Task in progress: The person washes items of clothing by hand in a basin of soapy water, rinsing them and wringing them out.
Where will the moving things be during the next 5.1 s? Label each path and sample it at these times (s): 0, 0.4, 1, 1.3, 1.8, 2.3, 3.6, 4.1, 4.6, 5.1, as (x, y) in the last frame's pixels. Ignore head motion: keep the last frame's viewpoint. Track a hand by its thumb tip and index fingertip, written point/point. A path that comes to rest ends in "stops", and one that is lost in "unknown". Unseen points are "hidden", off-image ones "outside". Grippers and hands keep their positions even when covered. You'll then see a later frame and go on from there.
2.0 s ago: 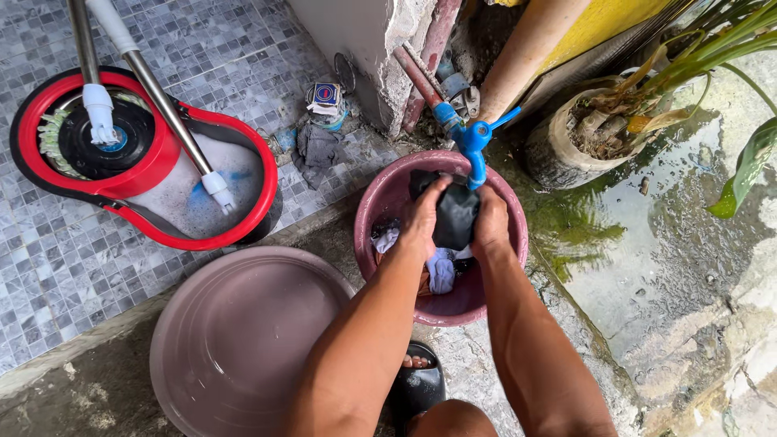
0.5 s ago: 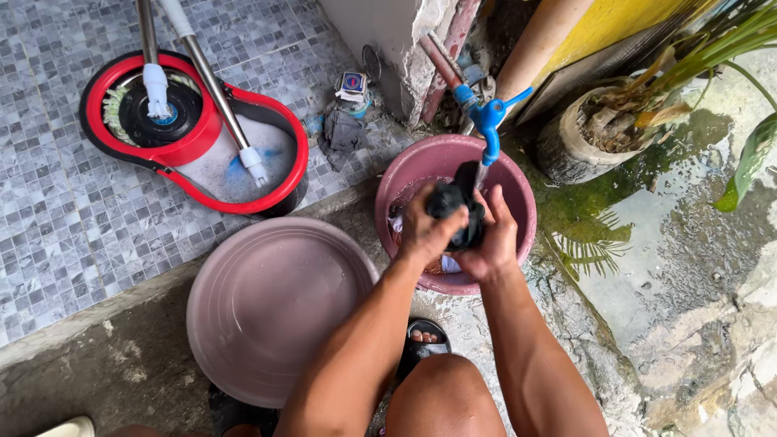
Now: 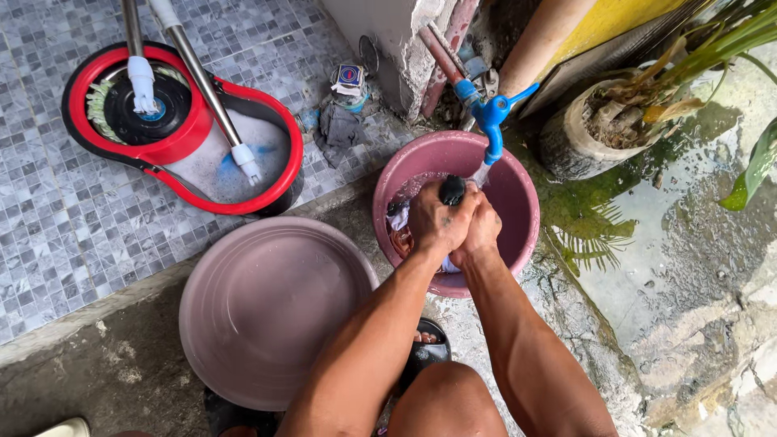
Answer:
black garment: (452, 192) (445, 190) (417, 222) (336, 257) (296, 301) stops
rust-orange garment: (401, 242) (401, 242) (401, 242) hidden hidden hidden (450, 235) (462, 232) (430, 253) (446, 221)
left hand: (477, 188)/(458, 194) (461, 194)/(456, 206) (418, 203)/(415, 207) (323, 249)/(335, 236) (270, 251)/(224, 244) (365, 247)/(354, 240) (433, 222)/(427, 190) (453, 196)/(444, 190) (448, 225)/(425, 213) (421, 188)/(446, 202)
right hand: (478, 189)/(464, 193) (473, 192)/(459, 206) (426, 200)/(422, 204) (342, 251)/(340, 237) (299, 295)/(311, 248) (358, 270)/(357, 256) (477, 203)/(469, 212) (485, 206)/(492, 201) (427, 255)/(433, 249) (471, 192)/(462, 200)

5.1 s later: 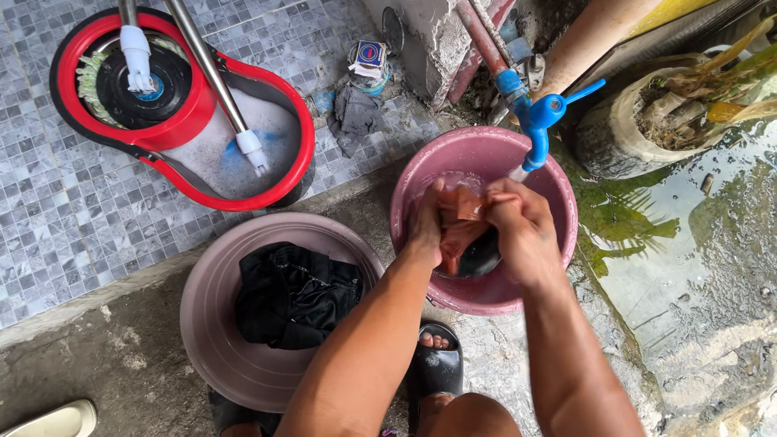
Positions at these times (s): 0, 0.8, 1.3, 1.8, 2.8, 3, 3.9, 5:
rust-orange garment: (461, 222) (448, 223) (467, 232) (485, 234) (454, 230) (472, 207) (463, 229) (506, 193)
left hand: (436, 180)/(463, 197) (452, 196)/(424, 191) (442, 190)/(443, 198) (482, 199)/(479, 205) (460, 199)/(464, 191) (433, 170)/(459, 181) (475, 221)/(441, 198) (495, 202)/(496, 177)
right hand: (495, 195)/(483, 204) (447, 253)/(444, 250) (485, 212)/(481, 214) (507, 254)/(519, 173) (455, 232)/(453, 226) (488, 222)/(483, 200) (442, 240)/(443, 225) (557, 194)/(527, 170)

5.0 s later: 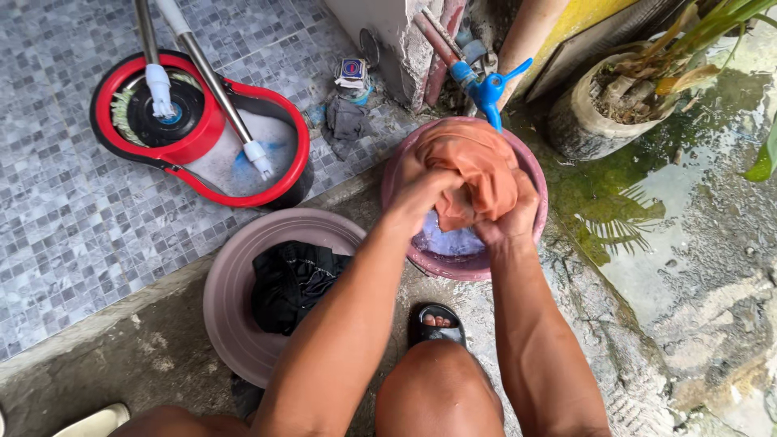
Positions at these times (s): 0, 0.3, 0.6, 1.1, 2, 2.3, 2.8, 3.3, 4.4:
rust-orange garment: (471, 168) (456, 168) (474, 191) (469, 176) (440, 182) (437, 181) (420, 199) (319, 252) (290, 285)
left hand: (461, 175)/(461, 156) (431, 149)/(434, 138) (464, 183)/(464, 163) (458, 149)/(487, 166) (479, 168)/(478, 180) (465, 164)/(480, 177) (404, 154)/(430, 174) (285, 256)/(302, 241) (411, 208)/(400, 193)
right hand: (512, 163)/(486, 148) (498, 170)/(484, 155) (538, 157)/(483, 145) (463, 176)/(477, 192) (427, 199)/(440, 205) (427, 209)/(435, 209) (434, 189)/(442, 190) (331, 258)/(323, 233) (405, 236)/(405, 231)

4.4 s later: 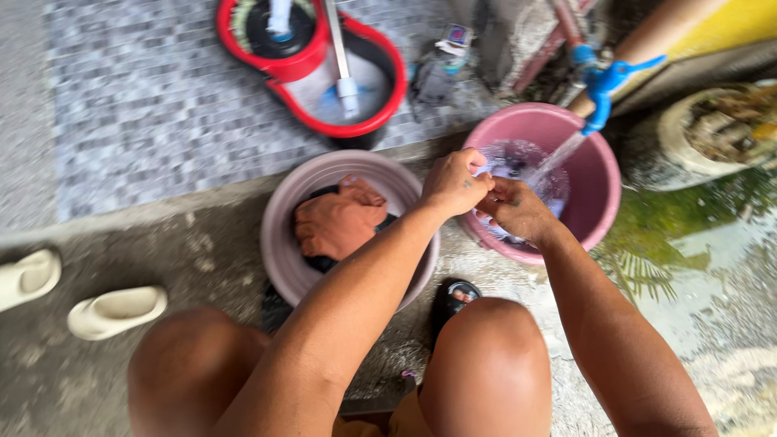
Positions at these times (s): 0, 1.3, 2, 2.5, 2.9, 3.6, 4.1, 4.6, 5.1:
pale lavender sock: hidden (523, 176) (505, 207) (500, 210) (504, 195) (499, 193) (513, 203) (515, 211) (532, 191)
left hand: (490, 177)/(481, 163) (515, 159)/(518, 172) (497, 173)/(492, 190) (509, 182)/(493, 183) (506, 174)/(479, 177) (500, 180)/(498, 189) (503, 175)/(491, 181) (524, 185)/(504, 171) (513, 145)/(517, 168)
right hand: (476, 203)/(474, 200) (528, 162)/(528, 158) (505, 199)/(500, 190) (509, 190)/(519, 185) (480, 215)/(496, 208) (513, 183)/(515, 178) (518, 191)/(512, 196) (528, 207)/(535, 196) (560, 179)/(545, 178)

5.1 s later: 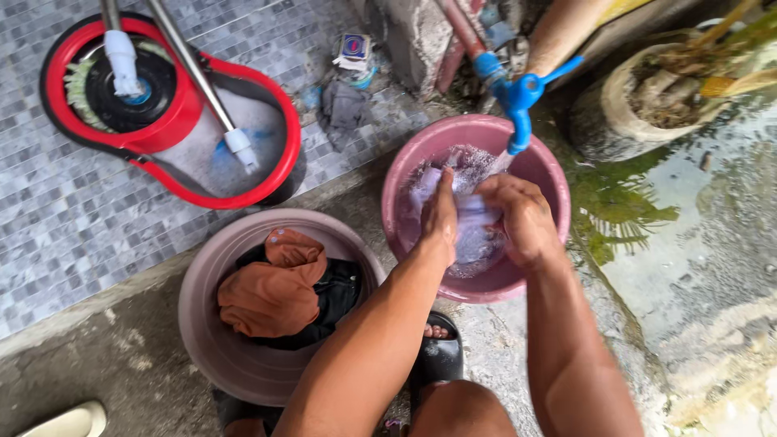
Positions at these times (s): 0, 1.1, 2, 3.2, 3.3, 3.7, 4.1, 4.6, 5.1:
pale lavender sock: (474, 218) (500, 200) (398, 230) (350, 287) stops
pale lavender sock: hidden (455, 214) (455, 214) (455, 214) (445, 262) (465, 241) (458, 226) (465, 228) (529, 211)
left hand: (443, 169)/(456, 187) (504, 170)/(499, 202) (408, 191)/(418, 201) (445, 210)/(444, 200) (449, 215)/(447, 205) (449, 186)/(462, 209) (458, 187)/(463, 199) (460, 197)/(456, 208) (523, 187)/(474, 172)
right hand: (502, 199)/(486, 199) (541, 176)/(520, 207) (420, 239)/(408, 221) (467, 242)/(459, 225) (468, 256)/(458, 241) (482, 200)/(469, 202) (466, 221)/(458, 228) (477, 211)/(466, 212) (520, 182)/(496, 181)

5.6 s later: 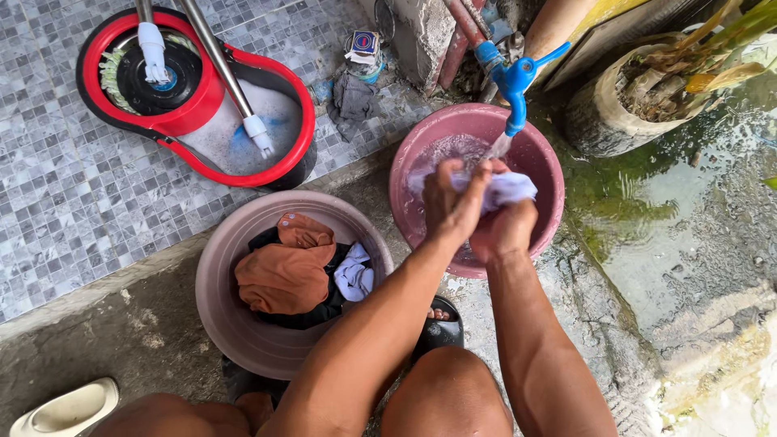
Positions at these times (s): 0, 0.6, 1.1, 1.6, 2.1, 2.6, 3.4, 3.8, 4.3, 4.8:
pale lavender sock: (503, 188) (478, 182) (485, 189) (465, 181) (344, 260) (355, 256) stops
white sock with dark toe: hidden hidden hidden hidden (471, 206) (471, 206) (471, 206) (465, 219) (469, 187) (456, 207)
blue tap handle: (548, 57) (548, 57) (548, 57) (548, 57) (548, 57) (548, 57) (538, 82) (546, 79) stops
left hand: (486, 170)/(456, 166) (492, 169)/(473, 186) (485, 166)/(487, 188) (463, 167)/(460, 183) (349, 239)/(339, 230) (399, 214)/(393, 208) (484, 171)/(474, 171) (467, 181)/(455, 191) (452, 158)/(457, 171) (445, 163)/(445, 177)
right hand: (506, 179)/(494, 163) (486, 170)/(478, 178) (508, 168)/(484, 190) (479, 165)/(458, 181) (371, 227)/(371, 214) (400, 214)/(396, 210) (546, 113)/(560, 103) (452, 214)/(459, 207) (469, 188)/(477, 179) (466, 187)/(452, 184)

